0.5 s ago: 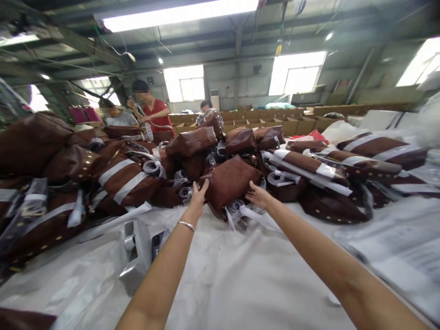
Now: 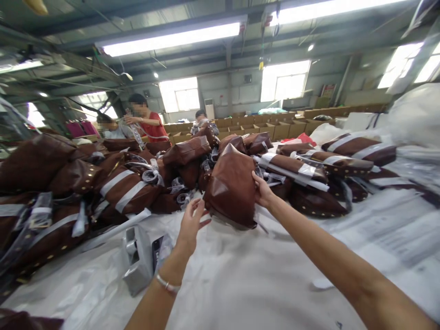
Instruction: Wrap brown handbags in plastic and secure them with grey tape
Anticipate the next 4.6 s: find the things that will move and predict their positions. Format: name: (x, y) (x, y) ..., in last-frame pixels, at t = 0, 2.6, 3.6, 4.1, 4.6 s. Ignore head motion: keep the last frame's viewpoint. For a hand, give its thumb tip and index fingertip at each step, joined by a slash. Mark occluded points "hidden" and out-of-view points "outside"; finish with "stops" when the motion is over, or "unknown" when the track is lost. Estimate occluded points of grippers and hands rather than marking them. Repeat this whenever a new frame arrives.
brown zippered handbag: (232, 187) outside outside outside outside
left hand: (203, 199)/(200, 198) outside/(216, 322) outside outside outside
right hand: (252, 173)/(244, 178) outside/(284, 298) outside outside outside

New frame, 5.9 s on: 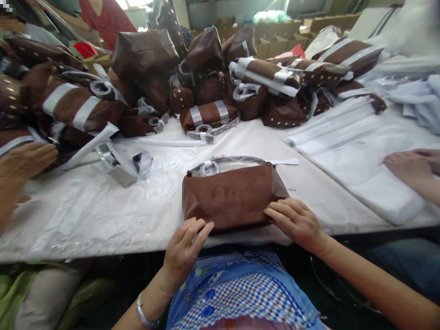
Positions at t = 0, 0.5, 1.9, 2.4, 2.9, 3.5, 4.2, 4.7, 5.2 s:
brown zippered handbag: (234, 195) (233, 196) (232, 194) (233, 196) (228, 190) (225, 188) (225, 188) (220, 179) (217, 178)
left hand: (199, 233)/(212, 225) (210, 226)/(216, 225) (213, 223)/(218, 222) (215, 223)/(219, 224) (216, 224)/(219, 225) (219, 222)/(218, 223) (217, 231)/(217, 229) (186, 174)/(186, 173) (184, 173)/(187, 173)
right hand: (275, 217)/(263, 212) (268, 214)/(261, 215) (255, 217)/(260, 217) (253, 216)/(258, 225) (200, 189)/(202, 174) (189, 192)/(194, 180) (183, 189)/(192, 179) (183, 177)/(190, 178) (191, 172)/(195, 176)

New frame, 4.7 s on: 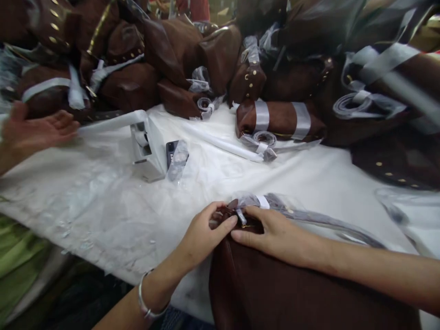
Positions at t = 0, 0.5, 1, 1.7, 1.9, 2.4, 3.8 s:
brown zippered handbag: (306, 282) (302, 280) (327, 324) outside outside hidden outside
left hand: (236, 218)/(231, 207) (235, 221)/(234, 210) (242, 227)/(240, 209) (221, 236)/(209, 206) (204, 236)/(196, 206) outside/(232, 292) (271, 325)/(268, 320)
right hand: (234, 230)/(237, 224) (245, 223)/(247, 226) (269, 222)/(267, 224) (307, 249)/(302, 251) (359, 247)/(347, 233) unknown

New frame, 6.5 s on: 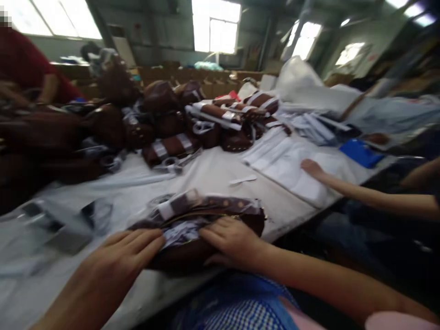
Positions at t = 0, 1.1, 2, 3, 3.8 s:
brown zippered handbag: (199, 238) (206, 244) (200, 240) (221, 236) (223, 242)
right hand: (198, 270)/(198, 240) (219, 235)/(210, 230) (257, 214)/(249, 197) (261, 211)/(242, 200) (261, 205)/(244, 197)

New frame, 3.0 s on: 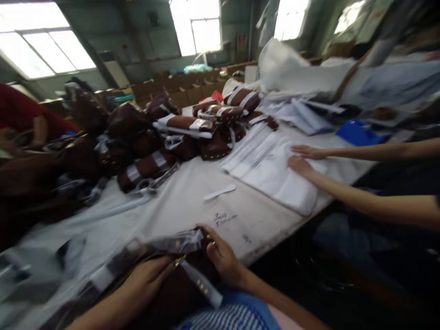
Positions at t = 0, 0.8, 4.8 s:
brown zippered handbag: (155, 289) (155, 297) (193, 274)
left hand: (175, 269)/(183, 274) (187, 273)/(186, 281) unknown
right hand: (207, 249)/(197, 230) (210, 239)/(201, 225) (230, 263)/(232, 245)

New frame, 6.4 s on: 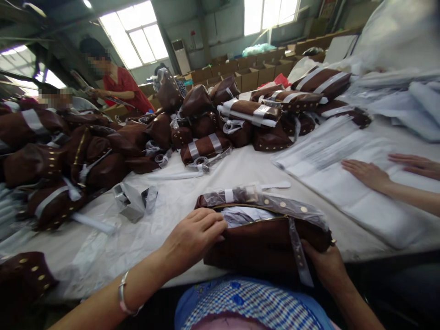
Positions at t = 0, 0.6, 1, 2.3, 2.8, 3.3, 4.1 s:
brown zippered handbag: (263, 240) (257, 244) (255, 238) (251, 239) (256, 236) (264, 239) (264, 234)
left hand: (223, 236)/(224, 229) (217, 248)/(217, 242) (206, 218)/(209, 212) (294, 226)/(295, 224) (281, 209)/(282, 212) (230, 198)/(234, 203) (205, 204)/(200, 186)
right hand: (295, 238)/(298, 232) (295, 244)/(296, 236) (292, 239)/(292, 230) (305, 223)/(303, 210) (306, 220)/(302, 211) (312, 224)/(310, 216) unknown

